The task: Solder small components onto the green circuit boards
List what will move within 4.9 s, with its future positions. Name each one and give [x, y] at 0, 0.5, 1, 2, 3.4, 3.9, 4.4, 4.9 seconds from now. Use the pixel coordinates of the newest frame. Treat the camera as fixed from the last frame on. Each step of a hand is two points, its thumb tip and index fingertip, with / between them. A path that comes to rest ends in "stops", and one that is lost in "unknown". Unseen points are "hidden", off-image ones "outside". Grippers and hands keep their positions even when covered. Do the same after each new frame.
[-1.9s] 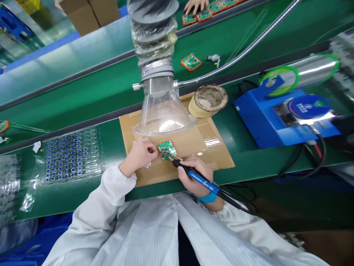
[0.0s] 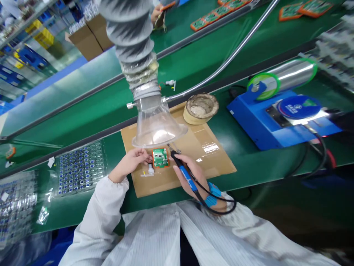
blue and black soldering iron: [185, 172] [200, 168] [201, 169] [170, 176] [177, 171] [177, 171] [179, 169] [190, 178]
green circuit board with orange rim: [160, 157] [118, 152] [51, 143] stops
green circuit board with orange rim: [171, 89] [171, 89] [163, 127] [154, 169] [157, 162] [157, 160] [160, 160] [163, 159]
right hand: [175, 167]/[175, 156] [187, 159]/[187, 150] [188, 162]/[189, 152] [162, 172]/[157, 163] [159, 170]/[162, 161] [158, 167]/[162, 160] [165, 164]/[166, 157] [176, 173]/[176, 172]

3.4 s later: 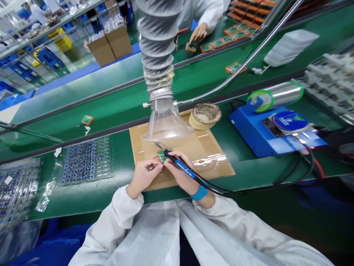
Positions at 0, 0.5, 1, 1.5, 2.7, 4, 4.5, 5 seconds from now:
blue and black soldering iron: [183, 166] [183, 165] [184, 164] [193, 173] [192, 174] [214, 167] [218, 165] [214, 165]
green circuit board with orange rim: [164, 156] [163, 156] [165, 158] [168, 160] [168, 160] [140, 149] [103, 115] [103, 115]
green circuit board with orange rim: [236, 68] [236, 68] [236, 68] [236, 68] [236, 68] [236, 68] [200, 80] [167, 91]
left hand: [163, 166]/[163, 168] [163, 164]/[163, 167] [159, 159]/[158, 163] [157, 159]/[157, 163] [158, 160]/[157, 164] [136, 134]/[134, 137] unknown
right hand: [165, 163]/[169, 156] [165, 160]/[169, 154] [171, 158]/[172, 153] [181, 168]/[180, 167] [178, 168]/[179, 168] [199, 160]/[199, 158] [202, 157]/[203, 155] [200, 160]/[200, 158]

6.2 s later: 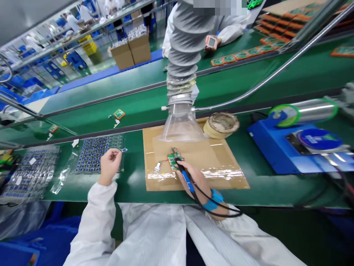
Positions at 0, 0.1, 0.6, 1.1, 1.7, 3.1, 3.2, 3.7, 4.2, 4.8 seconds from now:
blue and black soldering iron: [186, 178] [187, 178] [195, 174] [195, 172] [209, 176] [204, 178] [205, 178] [219, 174] [218, 174] [239, 154]
green circuit board with orange rim: [175, 160] [175, 160] [177, 159] [177, 158] [175, 160] [176, 161] [176, 162] [168, 160] [140, 107] [140, 107]
small blue component: [124, 150] [137, 155] [175, 168] [175, 168] hidden hidden hidden hidden hidden hidden
left hand: [120, 153]/[120, 154] [132, 153]/[131, 155] [177, 172]/[175, 174] [175, 171]/[174, 173] [165, 161]/[165, 165] [165, 161]/[164, 165] [165, 161]/[164, 165] [163, 159]/[158, 161] [146, 122]/[143, 118] [148, 155]/[149, 156]
right hand: [177, 171]/[176, 162] [178, 171]/[177, 162] [178, 169]/[183, 161] [177, 167]/[182, 161] [192, 169]/[193, 166] [189, 171]/[189, 170] [190, 171]/[190, 169] [205, 166]/[207, 162] [204, 165]/[206, 163] [232, 141]/[233, 136]

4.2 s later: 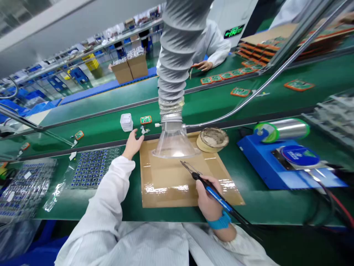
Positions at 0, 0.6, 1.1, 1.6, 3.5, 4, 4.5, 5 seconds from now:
blue and black soldering iron: [211, 191] [230, 170] [219, 186] [206, 206] [212, 193] [215, 195] [215, 195] [212, 192]
left hand: [142, 136]/[140, 133] [144, 169]/[145, 170] [146, 173]/[147, 172] [171, 195]/[171, 197] [94, 201]/[100, 202] unknown
right hand: [198, 180]/[200, 178] [221, 157]/[223, 152] unknown

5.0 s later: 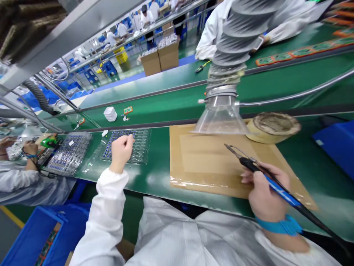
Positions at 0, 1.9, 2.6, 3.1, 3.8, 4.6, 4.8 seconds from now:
blue and black soldering iron: [271, 183] hidden [268, 174] [220, 167] [251, 174] [259, 180] [261, 180]
green circuit board with orange rim: hidden [199, 107] [209, 146] [210, 145] [228, 151] [217, 156] [218, 156]
left hand: [131, 140]/[132, 137] [184, 113]/[183, 113] [164, 110]/[163, 114] [178, 126]/[175, 128] [218, 171]/[217, 176] [203, 153]/[202, 156] [204, 154]/[203, 158]

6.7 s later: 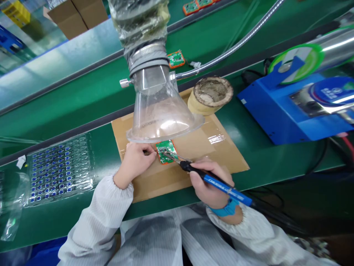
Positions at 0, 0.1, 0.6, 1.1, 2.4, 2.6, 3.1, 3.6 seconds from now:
blue and black soldering iron: [210, 180] [203, 181] [202, 181] [227, 171] [233, 178] [226, 177] [178, 177] [177, 174]
green circuit board with orange rim: [166, 151] [166, 151] [168, 152] [168, 151] [81, 105] stops
green circuit board with orange rim: [175, 59] [175, 59] [175, 59] hidden hidden [130, 145] [162, 158] [159, 157]
right hand: [189, 169]/[191, 167] [184, 172]/[185, 169] [184, 171]/[184, 169] [207, 162]/[207, 161] [209, 168]/[211, 162] [204, 168]/[206, 164] [167, 174]/[163, 159] [167, 172]/[164, 158]

